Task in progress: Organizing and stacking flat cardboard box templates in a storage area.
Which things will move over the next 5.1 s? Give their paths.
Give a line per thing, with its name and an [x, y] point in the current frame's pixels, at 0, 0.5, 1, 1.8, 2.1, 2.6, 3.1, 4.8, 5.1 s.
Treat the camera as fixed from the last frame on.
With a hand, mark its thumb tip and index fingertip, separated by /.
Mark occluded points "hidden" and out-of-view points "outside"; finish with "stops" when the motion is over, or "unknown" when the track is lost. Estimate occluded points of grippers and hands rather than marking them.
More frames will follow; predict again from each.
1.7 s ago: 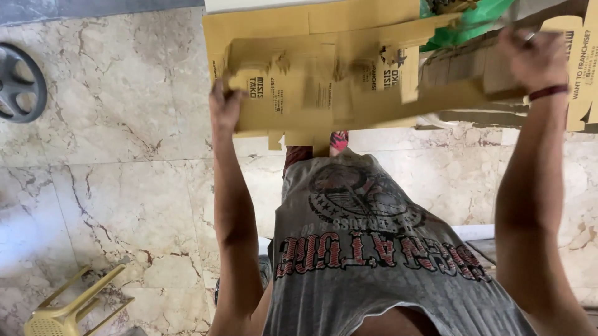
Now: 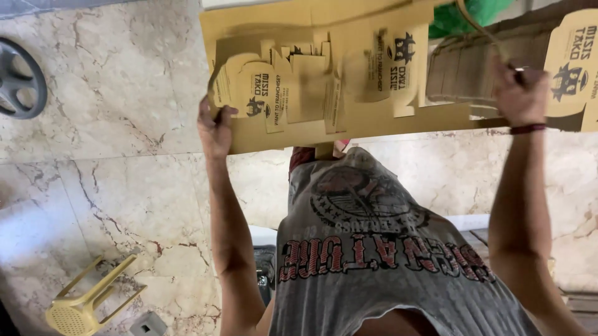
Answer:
cardboard offcut frame: [360, 75] outside outside outside outside outside outside outside outside
left hand: [226, 105]/[218, 90] outside outside outside outside outside outside unknown

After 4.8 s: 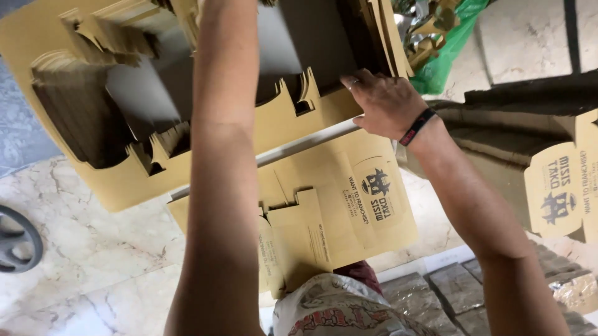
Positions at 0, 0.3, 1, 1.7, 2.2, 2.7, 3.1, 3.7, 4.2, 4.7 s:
cardboard offcut frame: [192, 75] [215, 82] [219, 88] [219, 88] [219, 88] [219, 88] [219, 88] [219, 88] hidden hidden
bunch of cut-out box templates: [290, 238] [290, 238] [290, 238] [281, 243] [322, 247] outside outside [571, 167] [564, 187] [564, 187]
printed die-cut cardboard sheet: [313, 191] [313, 191] [313, 191] [313, 191] [313, 191] [313, 191] [313, 191] [313, 191] [298, 208] [305, 196]
right hand: [358, 123]/[347, 82] [359, 114]/[339, 78] [374, 165]/[386, 140] [320, 248]/[325, 230] [375, 252]/[374, 237] outside outside [597, 215]/outside [548, 243]/[553, 235] [400, 226]/[404, 226]

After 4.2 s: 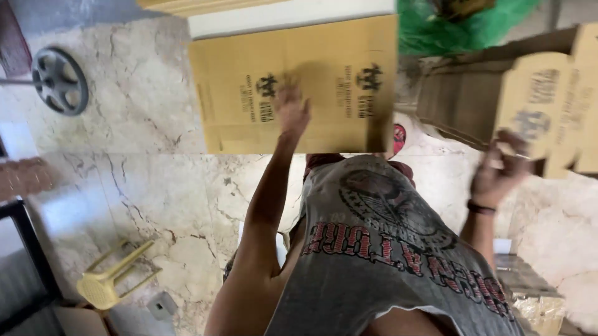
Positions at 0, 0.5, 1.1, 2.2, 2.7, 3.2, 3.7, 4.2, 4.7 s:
printed die-cut cardboard sheet: [297, 89] [317, 88] [322, 89] [316, 92] [320, 98] [316, 92] [316, 91] [318, 92] [311, 96]
left hand: [310, 96]/[296, 76] [199, 64]/[190, 44] [204, 51]/[202, 39] [191, 50]/[193, 41] [189, 63]/[186, 57] [182, 106]/[191, 99] [202, 117]/[194, 109] [168, 129]/[200, 122] [225, 136]/[244, 132]
right hand: [501, 142]/[510, 135] [381, 132]/[385, 133] [382, 131]/[390, 132] [382, 135]/[387, 136] [392, 155]/[402, 146] [390, 137]/[394, 136] [391, 137]/[397, 134] [388, 137]/[393, 135] [403, 135]/[407, 138]

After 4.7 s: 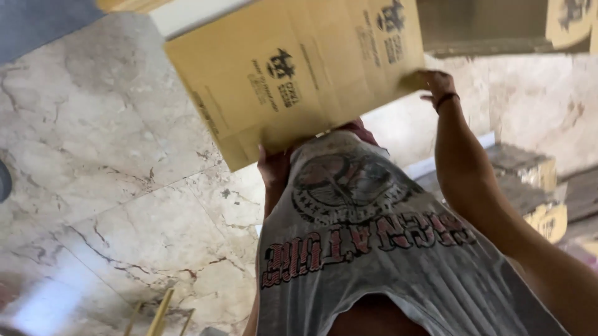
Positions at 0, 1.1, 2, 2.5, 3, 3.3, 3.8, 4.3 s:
printed die-cut cardboard sheet: [304, 65] [315, 67] [310, 78] [298, 81] [309, 77] [309, 64] [316, 63] [312, 67]
left hand: [256, 142]/[269, 130] [260, 139]/[262, 137] [240, 170]/[227, 168] [309, 107]/[276, 92] [393, 72]/[357, 26] [389, 75]/[365, 25] [381, 68]/[385, 24] [377, 71]/[387, 25]
right hand: [426, 67]/[424, 70] [418, 85]/[403, 94] [409, 74]/[413, 80] [404, 76]/[408, 77] [403, 77]/[402, 88] [414, 47]/[414, 55] outside outside

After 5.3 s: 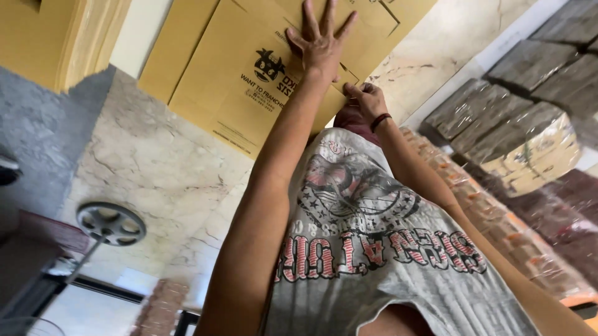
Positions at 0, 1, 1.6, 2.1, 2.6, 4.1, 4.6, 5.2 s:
printed die-cut cardboard sheet: [294, 56] [308, 51] [318, 34] [322, 36] [334, 22] [270, 101] [268, 110] [276, 87]
left hand: [331, 70]/[355, 11] [344, 55]/[359, 9] [390, 28]/outside [379, 18]/outside [354, 17]/outside [277, 147]/[275, 110] [266, 147]/[293, 116] [310, 118]/[300, 75]
right hand: [346, 84]/[355, 91] [376, 59]/[366, 64] [385, 33]/[389, 56] [398, 22]/[389, 24] [400, 26]/[408, 48] [287, 171]/[292, 162] [294, 178]/[291, 178] [307, 133]/[315, 147]

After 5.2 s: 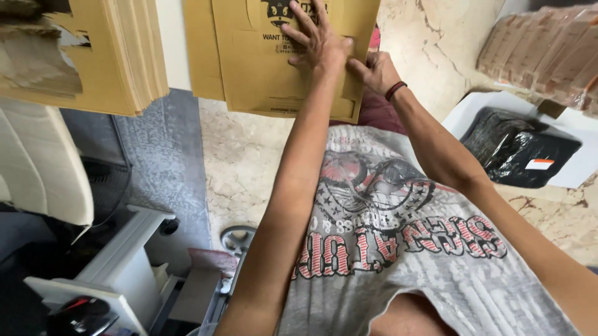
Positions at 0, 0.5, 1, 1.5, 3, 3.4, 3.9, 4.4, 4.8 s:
printed die-cut cardboard sheet: [294, 28] [295, 24] [300, 16] [296, 10] outside outside outside outside outside
left hand: [348, 44]/outside [327, 71]/[325, 14] [345, 44]/outside [331, 50]/outside outside [337, 72]/[318, 68] [348, 45]/[365, 34] outside outside
right hand: [351, 62]/[367, 73] [352, 52]/[350, 63] [352, 48]/[349, 49] [350, 49]/[347, 66] outside outside outside outside outside

